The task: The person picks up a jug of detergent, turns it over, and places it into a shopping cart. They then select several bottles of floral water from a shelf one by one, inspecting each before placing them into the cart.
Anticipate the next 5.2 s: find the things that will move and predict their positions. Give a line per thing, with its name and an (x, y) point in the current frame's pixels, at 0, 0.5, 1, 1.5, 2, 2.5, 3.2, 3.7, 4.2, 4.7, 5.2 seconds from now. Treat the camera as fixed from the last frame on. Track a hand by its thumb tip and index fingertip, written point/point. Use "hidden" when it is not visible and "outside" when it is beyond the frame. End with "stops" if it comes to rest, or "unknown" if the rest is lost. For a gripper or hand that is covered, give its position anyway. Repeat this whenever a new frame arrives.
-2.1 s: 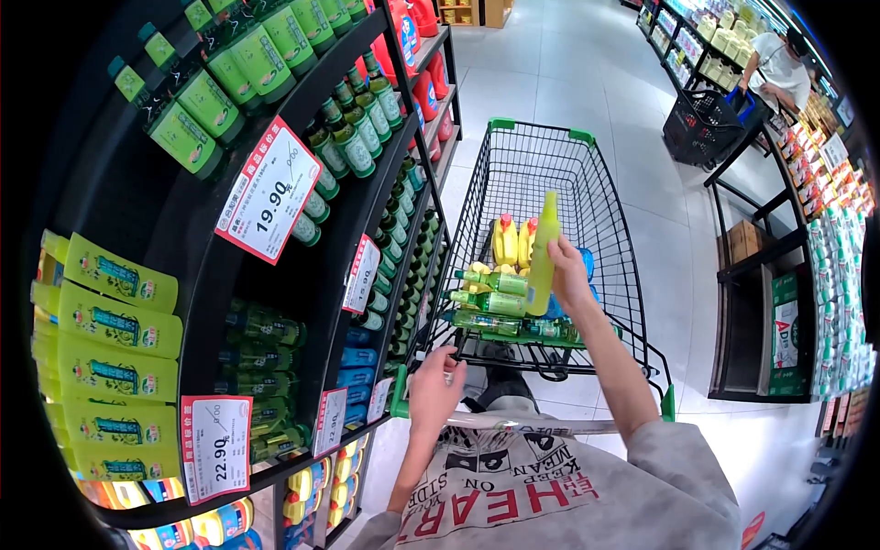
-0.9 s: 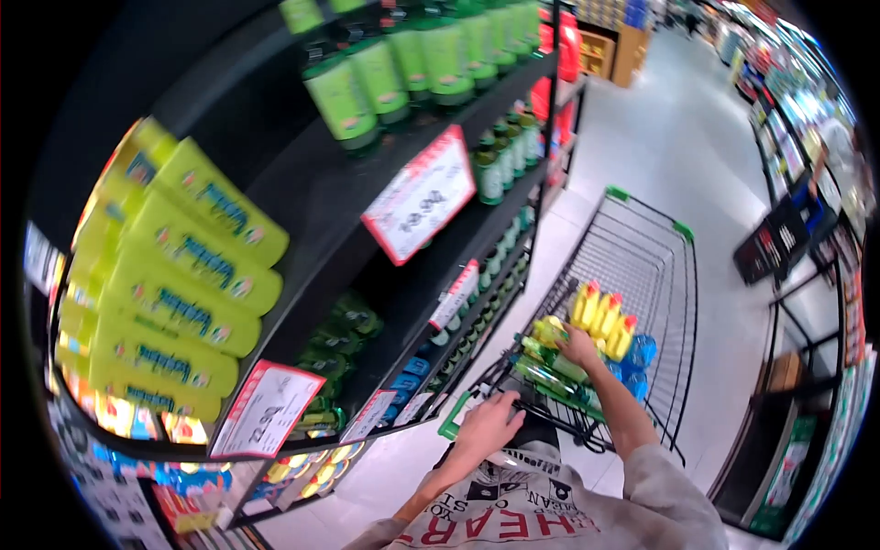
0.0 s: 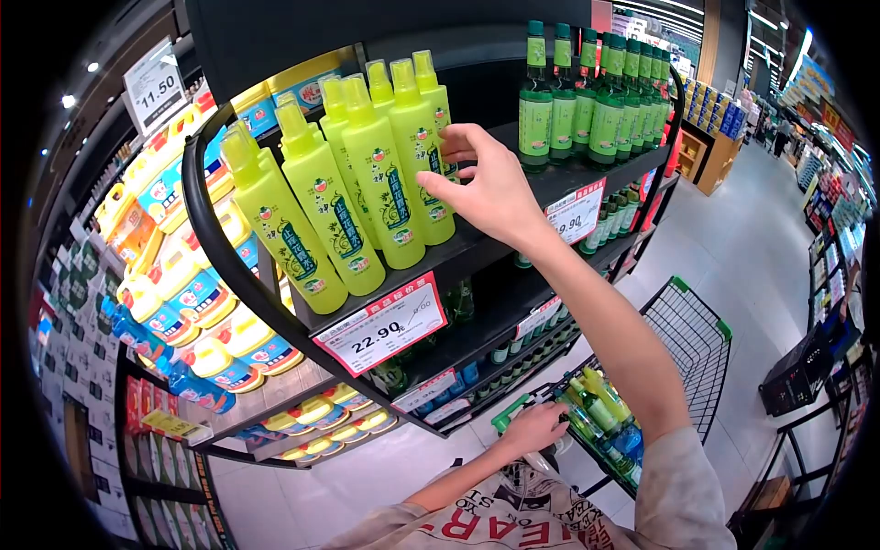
lime-green floral water spray bottle: (419, 158) (456, 135) (615, 355) (601, 381) (606, 382) (604, 390) (609, 393) (611, 394) (685, 380) (637, 442) (630, 450)
left hand: (565, 424)/(564, 410) (566, 423)/(565, 411) (563, 387)/(592, 401) (568, 399)/(586, 412) (570, 399)/(583, 407) (590, 437)/(582, 404) (594, 444)/(587, 405) (589, 449)/(586, 410) (577, 452)/(585, 432) stops
right hand: (425, 176)/(446, 139) (450, 161)/(469, 127) (613, 351)/(611, 337) (622, 373)/(604, 364) (623, 379)/(605, 368) (618, 382)/(594, 379) (624, 383)/(605, 377) (628, 384)/(609, 376) (681, 377)/(679, 367) (634, 459)/(639, 439) (631, 458)/(638, 444)

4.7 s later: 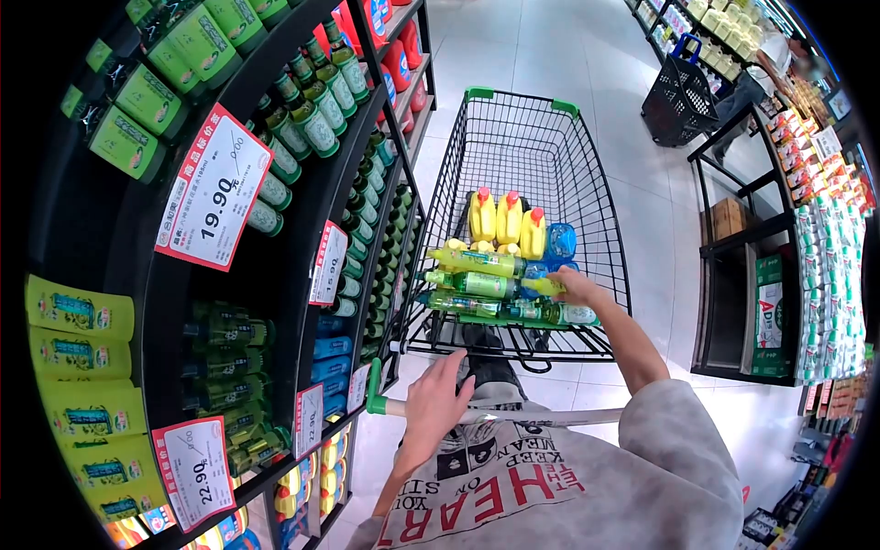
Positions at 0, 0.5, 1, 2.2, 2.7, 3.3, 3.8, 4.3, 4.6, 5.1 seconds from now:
lime-green floral water spray bottle: (545, 286) (545, 295) (567, 305) stops
lime-green floral water spray bottle: (88, 412) (88, 412) (88, 412) (323, 296) (445, 297) (434, 318) (428, 315) (437, 311) (443, 307) (467, 283)
left hand: (472, 379)/(462, 352) (471, 381)/(461, 355) (466, 383)/(455, 360) (461, 373)/(451, 356) (477, 387)/(446, 355) (470, 388)/(438, 367) (461, 385)/(427, 366) (448, 377)/(417, 361) (437, 378)/(415, 362) (436, 378)/(430, 371)
right hand: (555, 303)/(545, 279) (554, 299)/(550, 279) (318, 221)/(313, 201) (324, 340)/(308, 263) (469, 285)/(423, 279) (452, 308)/(410, 309) (448, 309)/(419, 308) (445, 307)/(425, 302) (462, 289)/(429, 296) (494, 281)/(458, 267)

